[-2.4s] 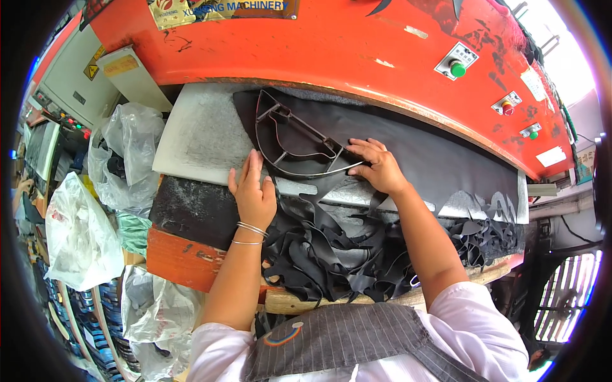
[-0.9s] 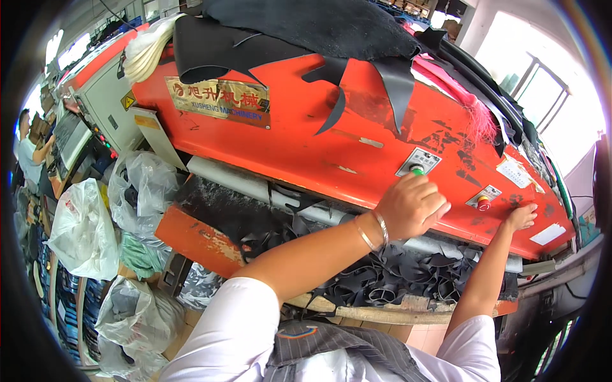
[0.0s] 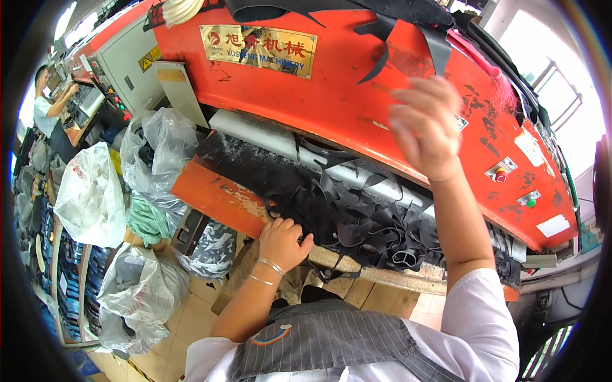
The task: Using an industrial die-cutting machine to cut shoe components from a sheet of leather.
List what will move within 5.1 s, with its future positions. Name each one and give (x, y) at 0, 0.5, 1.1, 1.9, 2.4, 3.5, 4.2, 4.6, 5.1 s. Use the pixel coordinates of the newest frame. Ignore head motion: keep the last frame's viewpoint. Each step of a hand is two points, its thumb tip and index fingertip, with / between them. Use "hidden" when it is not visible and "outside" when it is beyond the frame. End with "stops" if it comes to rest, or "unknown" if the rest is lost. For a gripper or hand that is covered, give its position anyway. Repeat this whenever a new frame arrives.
large curved steel cutting die: hidden (314, 149) (373, 128) (376, 150) (346, 145) (344, 139) (355, 144) hidden hidden
black leather sheet: (391, 158) (391, 158) (401, 183) (404, 183) (400, 179) stops
sliding press table with white cutting board: (339, 215) (346, 220) (346, 220) (346, 220) (346, 220) (346, 220) (346, 220) (346, 220) (354, 222)
left hand: (310, 237)/(297, 239) (305, 171)/(301, 164) (296, 153)/(292, 148) (318, 131)/(302, 136) (296, 148)/(294, 141) (288, 144)/(290, 135) (348, 145)/(348, 134) (453, 167)/(442, 167) (305, 253)/(292, 252)
right hand: (398, 117)/(400, 107) (285, 139)/(284, 139) (398, 115)/(399, 111) (400, 149)/(403, 152) (365, 139)/(368, 140) (373, 174)/(382, 154) (497, 167)/(506, 166) (537, 192)/(534, 205) (514, 198)/(516, 189)

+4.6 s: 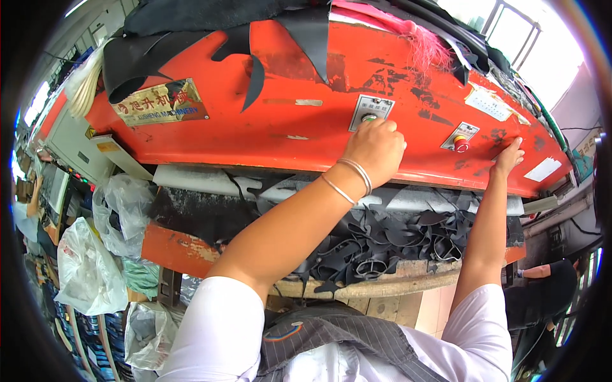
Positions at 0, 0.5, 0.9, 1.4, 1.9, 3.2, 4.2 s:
large curved steel cutting die: hidden hidden hidden (283, 147) (289, 190) (406, 190) (377, 166)
sliding press table with white cutting board: (339, 229) (332, 226) (325, 226) (340, 232) stops
left hand: (404, 145)/(392, 149) (278, 274)/(266, 276) (278, 270)/(264, 273) (243, 151)/(252, 142) (257, 167)/(289, 187) (393, 213)/(390, 205) (329, 183)/(326, 173)
right hand: (520, 139)/(522, 153) (491, 156)/(491, 145) (337, 168)/(342, 154) (286, 167)/(287, 160) (320, 223)/(309, 215) (416, 233)/(403, 217) (365, 200)/(364, 186)

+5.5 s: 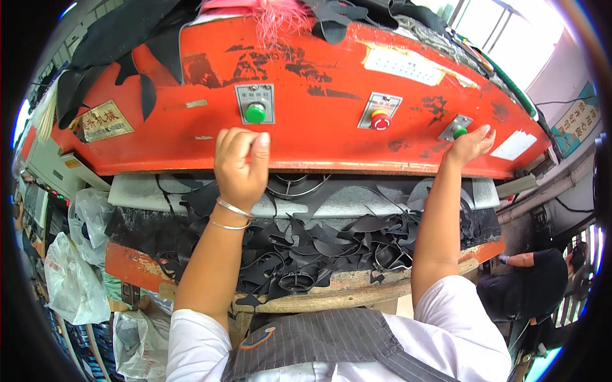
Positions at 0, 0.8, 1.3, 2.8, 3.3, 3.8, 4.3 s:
large curved steel cutting die: (295, 183) (272, 177) (260, 174) (319, 153) (318, 158) stops
left hand: (264, 140)/(259, 145) (284, 310)/(278, 310) (276, 229)/(271, 222) (268, 172)/(268, 165) (268, 173)/(268, 167) (268, 154)/(264, 146) (299, 253)/(290, 256)
right hand: (478, 122)/(486, 126) (340, 317)/(338, 300) (274, 201)/(262, 197) (351, 181)/(355, 157) (353, 183)/(357, 160) (410, 139)/(424, 127) (384, 211)/(403, 189)

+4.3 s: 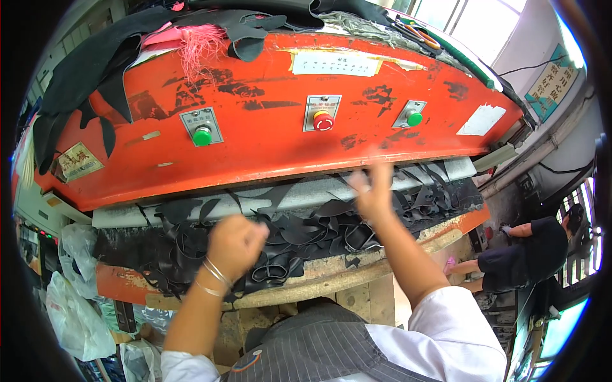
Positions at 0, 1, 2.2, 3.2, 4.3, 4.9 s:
large curved steel cutting die: (281, 148) (280, 149) (348, 124) (348, 148) hidden (370, 160)
sliding press table with white cutting board: (292, 239) (292, 239) (292, 239) (292, 239) (292, 239) (321, 222)
left hand: (262, 236)/(254, 240) (259, 182)/(258, 180) (335, 150)/(327, 142) (331, 170)/(321, 156) (307, 200)/(297, 214) (374, 269)/(365, 271)
right hand: (347, 185)/(362, 160) (294, 175)/(308, 139) (367, 170)/(361, 143) (355, 170)/(359, 148) (399, 188)/(402, 181) (413, 266)/(405, 250)

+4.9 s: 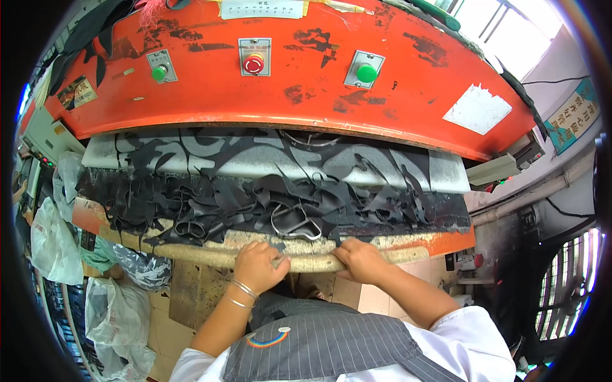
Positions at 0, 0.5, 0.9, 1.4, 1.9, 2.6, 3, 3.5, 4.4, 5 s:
large curved steel cutting die: (311, 138) (312, 128) (337, 90) (342, 116) (345, 113) (341, 115) hidden hidden (339, 110) (385, 141)
sliding press table with white cutting board: (273, 201) (288, 200) (288, 200) (288, 200) (288, 200) (288, 200) (288, 200) (280, 201) (269, 212) (269, 212)
left hand: (285, 257)/(276, 257) (302, 160)/(300, 149) (298, 157)/(297, 146) (296, 130)/(295, 122) (294, 127)/(293, 122) (294, 128)/(292, 124) (185, 59)/(187, 66) (266, 234)/(258, 238) (298, 187)/(294, 191) (330, 103)/(344, 140)
right hand: (342, 273)/(337, 252) (284, 135)/(283, 133) (358, 74)/(354, 64) (361, 116)/(361, 117) (369, 146)/(374, 126) (368, 146)/(376, 128) (360, 86)/(375, 75) (339, 251)/(343, 228) (346, 134)/(356, 110) (379, 144)/(373, 127)

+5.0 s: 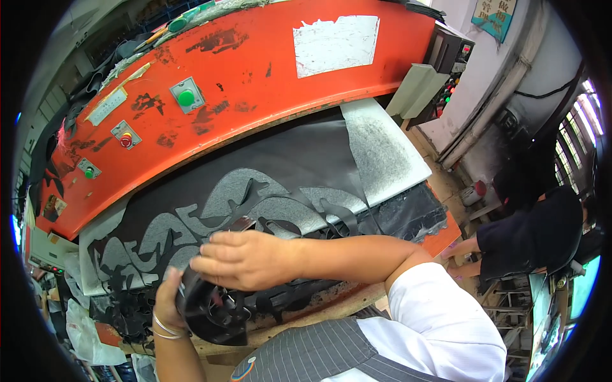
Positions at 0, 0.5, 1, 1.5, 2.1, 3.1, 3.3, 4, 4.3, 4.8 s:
large curved steel cutting die: (215, 291) (199, 282) (205, 320) (300, 265) (302, 165) (309, 158) (309, 160) (306, 160) (311, 168) (311, 168)
stack of cut black leather pieces: hidden (219, 282) (164, 328) (123, 317) hidden hidden hidden hidden hidden hidden
left hand: (163, 263)/(205, 271) (196, 298)/(208, 291) (164, 341)/(174, 338) (130, 315)/(123, 320) (144, 272)/(136, 262) (277, 178)/(253, 150) (270, 179)/(252, 156) (271, 178)/(253, 156) (158, 205)/(145, 203) (116, 260)/(104, 250)
right hand: (227, 275)/(209, 266) (248, 341)/(216, 275) outside/(205, 333) (290, 341)/(310, 274) (319, 194)/(293, 171) (345, 151)/(348, 124) (345, 153)/(348, 125) (344, 156)/(348, 126) (324, 183)/(330, 153) (217, 223)/(219, 194)

